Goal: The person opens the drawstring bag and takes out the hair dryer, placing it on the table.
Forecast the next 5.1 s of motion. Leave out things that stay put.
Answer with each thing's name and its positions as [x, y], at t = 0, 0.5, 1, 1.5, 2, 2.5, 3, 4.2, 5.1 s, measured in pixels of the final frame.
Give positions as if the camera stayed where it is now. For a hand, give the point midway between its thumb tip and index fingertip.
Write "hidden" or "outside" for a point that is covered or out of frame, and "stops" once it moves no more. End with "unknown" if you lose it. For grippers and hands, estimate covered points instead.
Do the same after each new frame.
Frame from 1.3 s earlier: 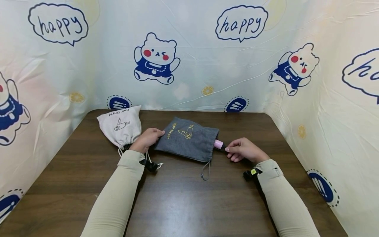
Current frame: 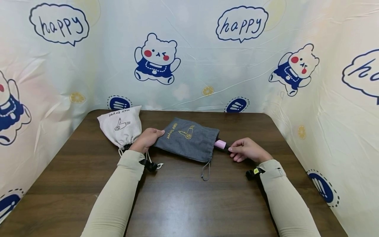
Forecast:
right hand: [224, 151] [226, 150] [226, 151] [227, 151] [228, 151] [229, 151] [230, 151] [220, 143] [216, 144]

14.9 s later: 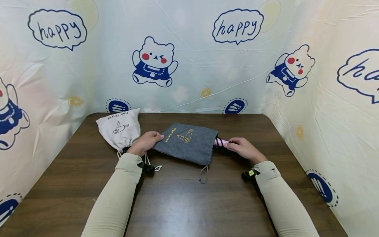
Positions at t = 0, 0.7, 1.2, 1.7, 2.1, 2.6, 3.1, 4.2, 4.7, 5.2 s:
right hand: [220, 146] [219, 146] [221, 145] [222, 145] [222, 144] [224, 143] [225, 143] stops

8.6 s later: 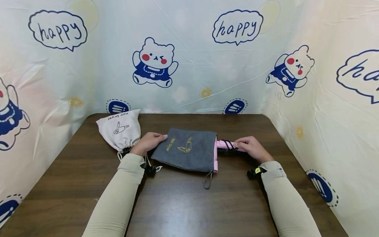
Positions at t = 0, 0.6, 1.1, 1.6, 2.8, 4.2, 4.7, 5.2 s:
left hand: [161, 137] [155, 141] [156, 140] [154, 139] [154, 139] [152, 139] [151, 139] [155, 143]
right hand: [228, 145] [230, 144] [230, 144] [231, 143] [231, 143] [232, 142] [234, 142] [235, 140]

